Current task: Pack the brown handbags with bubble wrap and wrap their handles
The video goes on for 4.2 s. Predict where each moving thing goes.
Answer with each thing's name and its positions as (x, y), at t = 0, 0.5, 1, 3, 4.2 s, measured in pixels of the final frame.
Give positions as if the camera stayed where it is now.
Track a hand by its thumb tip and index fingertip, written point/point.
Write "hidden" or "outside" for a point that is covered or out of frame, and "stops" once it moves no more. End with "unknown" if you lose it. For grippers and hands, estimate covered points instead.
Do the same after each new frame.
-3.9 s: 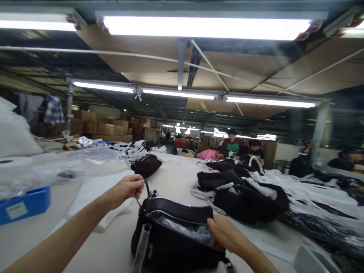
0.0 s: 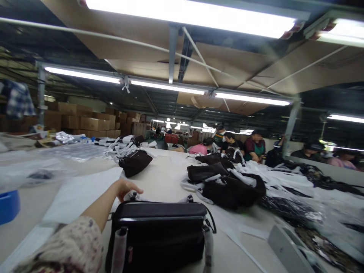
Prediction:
dark brown handbag: (159, 237) (159, 230) (161, 236) (156, 254) (182, 229)
white wrapping strip: (245, 249) (245, 249) (245, 249) (211, 210) (218, 162)
left hand: (148, 187)/(142, 196) (149, 168)/(153, 160) (158, 169)/(160, 172) (208, 159)/(194, 167) (209, 152)/(202, 154)

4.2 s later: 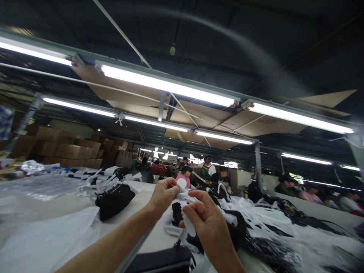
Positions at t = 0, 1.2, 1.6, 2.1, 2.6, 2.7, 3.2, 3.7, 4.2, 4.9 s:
dark brown handbag: (159, 261) (163, 254) (163, 255) (164, 255) (165, 257) (166, 257) (166, 253) (156, 264) (149, 258) outside
white wrapping strip: (183, 197) (179, 189) (179, 189) (176, 188) (178, 188) (178, 191) (176, 196) (174, 190) (172, 182) (161, 169)
left hand: (183, 189)/(178, 191) (176, 186)/(174, 191) (172, 190)/(175, 194) (171, 189)/(173, 194) (172, 190)/(175, 199) (172, 194)/(176, 202) (170, 196)/(174, 202) (170, 184)/(171, 192) (171, 189)/(172, 186) (147, 177)/(152, 173)
right hand: (182, 203)/(183, 200) (177, 186)/(180, 195) (175, 185)/(178, 194) (175, 185)/(180, 194) (174, 187)/(178, 192) (175, 189)/(178, 194) (176, 186)/(176, 190) (176, 180)/(176, 186) (172, 169)/(174, 174) (175, 174)/(174, 178)

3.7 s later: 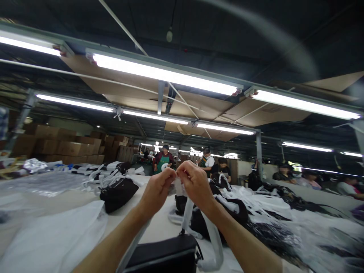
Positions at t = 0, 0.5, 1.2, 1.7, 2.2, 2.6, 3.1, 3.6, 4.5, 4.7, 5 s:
dark brown handbag: (162, 256) (156, 251) outside (146, 254) (143, 248) (147, 256) (151, 252) (146, 243) (141, 236) (138, 242) (133, 252)
white wrapping strip: (177, 182) (175, 174) (163, 162) (160, 157) (163, 174) hidden hidden hidden hidden hidden hidden
small translucent wrapping sheet: hidden hidden (218, 251) (218, 251) (218, 251) (218, 251) (218, 251) (218, 251) (218, 257) (234, 266) (213, 259)
left hand: (174, 177)/(174, 184) (174, 182)/(176, 178) (149, 170)/(154, 166) (154, 165)/(155, 165) (181, 239)/(193, 237) (182, 246)/(186, 247) (185, 245)/(193, 251) (187, 245)/(190, 255) (185, 263)/(187, 272) (185, 264)/outside (184, 260)/outside
right hand: (180, 172)/(180, 178) (175, 161)/(177, 166) (177, 166)/(177, 170) (180, 264)/(180, 222) (192, 261)/(187, 235) (204, 260)/(192, 242) (201, 271)/(194, 245) (221, 241)/(216, 243) outside (233, 268)/(228, 272) (209, 272)/(208, 253)

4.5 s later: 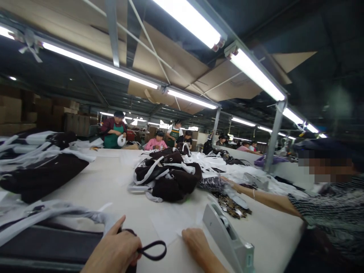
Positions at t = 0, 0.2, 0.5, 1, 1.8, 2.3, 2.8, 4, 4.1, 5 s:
dark brown handbag: (51, 250) (35, 269) outside outside outside outside outside outside outside outside
small translucent wrapping sheet: (173, 221) (189, 232) (166, 255) (156, 253) outside (175, 255) (171, 252) (161, 261) (161, 257) (129, 253)
left hand: (132, 254)/(135, 263) (131, 259)/(135, 272) (129, 258)/outside (136, 259)/(147, 263) (149, 253)/outside (152, 248)/(156, 268) (152, 250)/outside outside/(145, 252) outside/(134, 261) (126, 262)/(137, 257)
right hand: (188, 235)/(186, 240) (186, 231)/(182, 234) (159, 268)/(162, 236) (147, 251)/(153, 256) (167, 256)/(161, 271) (185, 251)/(179, 249) (181, 249)/(174, 246) (165, 258)/(163, 262) (167, 254)/(165, 259) (142, 254)/(136, 246)

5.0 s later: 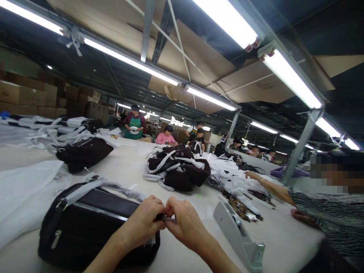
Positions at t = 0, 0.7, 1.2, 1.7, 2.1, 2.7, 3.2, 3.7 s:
dark brown handbag: (96, 227) (96, 231) (85, 250) outside outside (105, 272) (111, 257) (109, 257)
small translucent wrapping sheet: (167, 218) (161, 255) outside outside outside outside outside (27, 251)
left hand: (161, 225)/(168, 224) (150, 242)/(156, 249) outside unknown
right hand: (172, 223)/(167, 216) outside/(170, 268) unknown

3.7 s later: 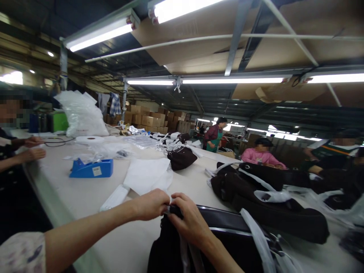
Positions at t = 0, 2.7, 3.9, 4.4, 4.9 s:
dark brown handbag: (210, 243) hidden (258, 265) (239, 265) (243, 268)
small translucent wrapping sheet: (170, 201) hidden (223, 217) (217, 222) (226, 228)
right hand: (172, 215)/(169, 210) outside unknown

